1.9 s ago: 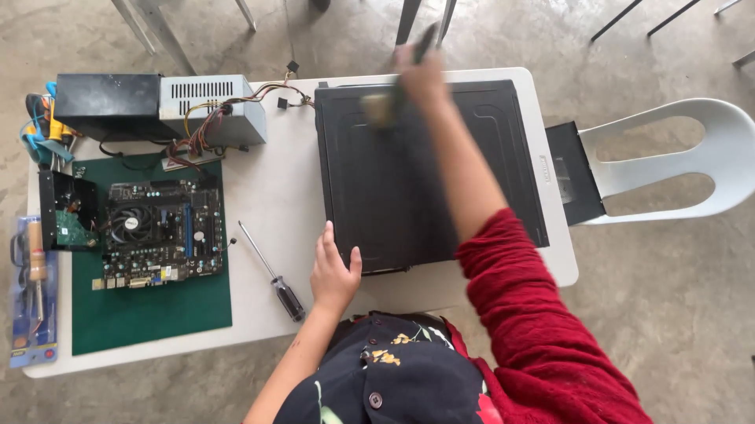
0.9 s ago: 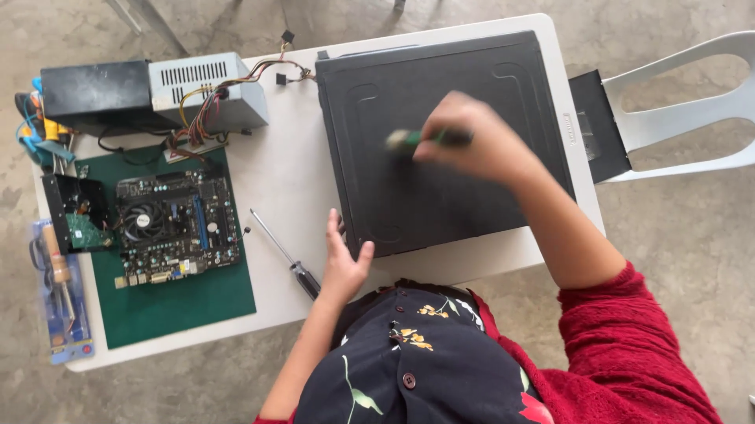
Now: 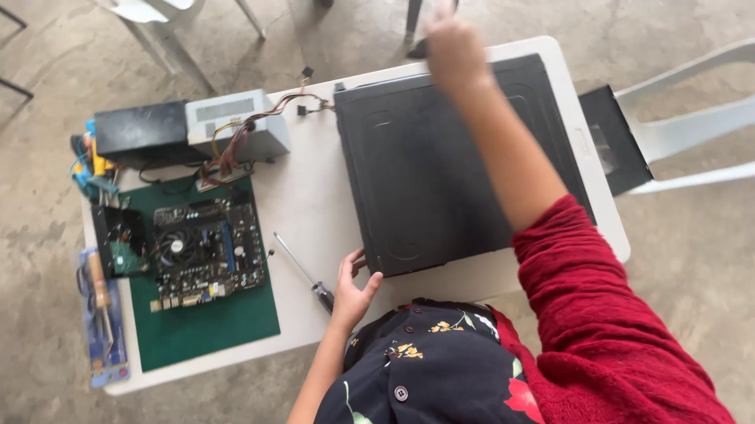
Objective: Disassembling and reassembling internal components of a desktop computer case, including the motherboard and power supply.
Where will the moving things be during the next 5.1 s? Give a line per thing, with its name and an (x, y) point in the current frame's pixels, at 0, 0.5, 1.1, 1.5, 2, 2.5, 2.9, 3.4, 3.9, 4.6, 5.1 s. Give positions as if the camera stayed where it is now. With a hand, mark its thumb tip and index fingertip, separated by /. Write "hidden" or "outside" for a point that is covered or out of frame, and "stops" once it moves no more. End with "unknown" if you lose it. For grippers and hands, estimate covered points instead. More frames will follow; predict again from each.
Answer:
green-handled paintbrush: (434, 29) (557, 42) (721, 142) (658, 233) (667, 273) (332, 295) (260, 301) (280, 298) (297, 309) stops
black-handled screwdriver: (308, 277) (308, 277) (308, 277) (308, 277) (308, 277) (308, 277) (303, 280) (314, 274) (415, 343) (427, 338) (426, 336)
left hand: (380, 272)/(363, 249) (374, 272)/(358, 247) (369, 269)/(354, 244) (368, 270)/(353, 241) (370, 268)/(355, 241) (347, 259)/(364, 249) (285, 294)/(259, 292) (308, 301)/(282, 288) (378, 284)/(393, 277) (407, 270)/(411, 265) (409, 284)/(408, 281)
right hand: (435, 47)/(427, 42) (528, 50)/(533, 47) (627, 146)/(633, 147) (580, 232)/(578, 240) (599, 237)/(598, 245) (376, 309)/(355, 300) (338, 317)/(334, 297) (337, 301)/(340, 284) (436, 378)/(437, 348) (432, 383)/(441, 347) (432, 385)/(439, 349)

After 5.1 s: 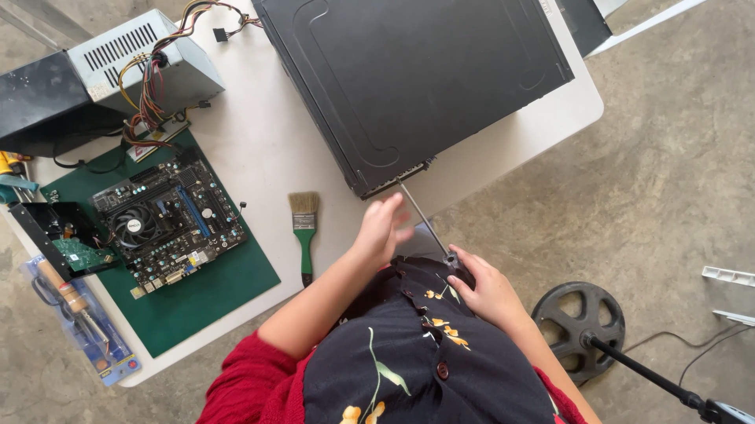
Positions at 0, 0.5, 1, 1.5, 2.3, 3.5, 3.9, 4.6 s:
left hand: (405, 195)/(402, 193) (400, 407)/(415, 392) (369, 416)/(374, 411) (357, 417)/(367, 407) (390, 421)/(397, 386) (396, 199)/(390, 144) (393, 192)/(389, 145) (396, 190)/(390, 145)
right hand: (451, 283)/(449, 249) (451, 286)/(447, 251) (452, 284)/(449, 251) (452, 281)/(447, 252) (448, 281)/(448, 252) (438, 279)/(438, 246) (437, 281)/(436, 248) (451, 266)/(430, 268)

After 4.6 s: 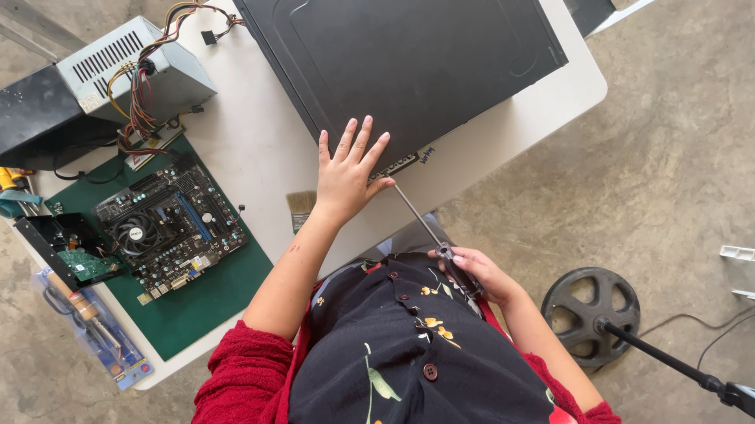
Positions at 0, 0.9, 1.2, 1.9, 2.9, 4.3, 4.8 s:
black-handled screwdriver: (435, 238) (430, 229) (431, 233) (430, 231) (433, 231) (435, 227) (440, 220)
left hand: (397, 182)/(388, 136) (387, 177)/(386, 177) (388, 174)/(391, 175) (383, 176)/(387, 171) (386, 170)/(385, 170) (369, 168)/(379, 168) (373, 168)/(371, 171)
right hand: (456, 257)/(436, 260) (444, 271)/(453, 254) (449, 277)/(452, 251) (456, 283)/(457, 252) (454, 285)/(464, 258) (473, 280)/(475, 240) (486, 268)/(476, 233)

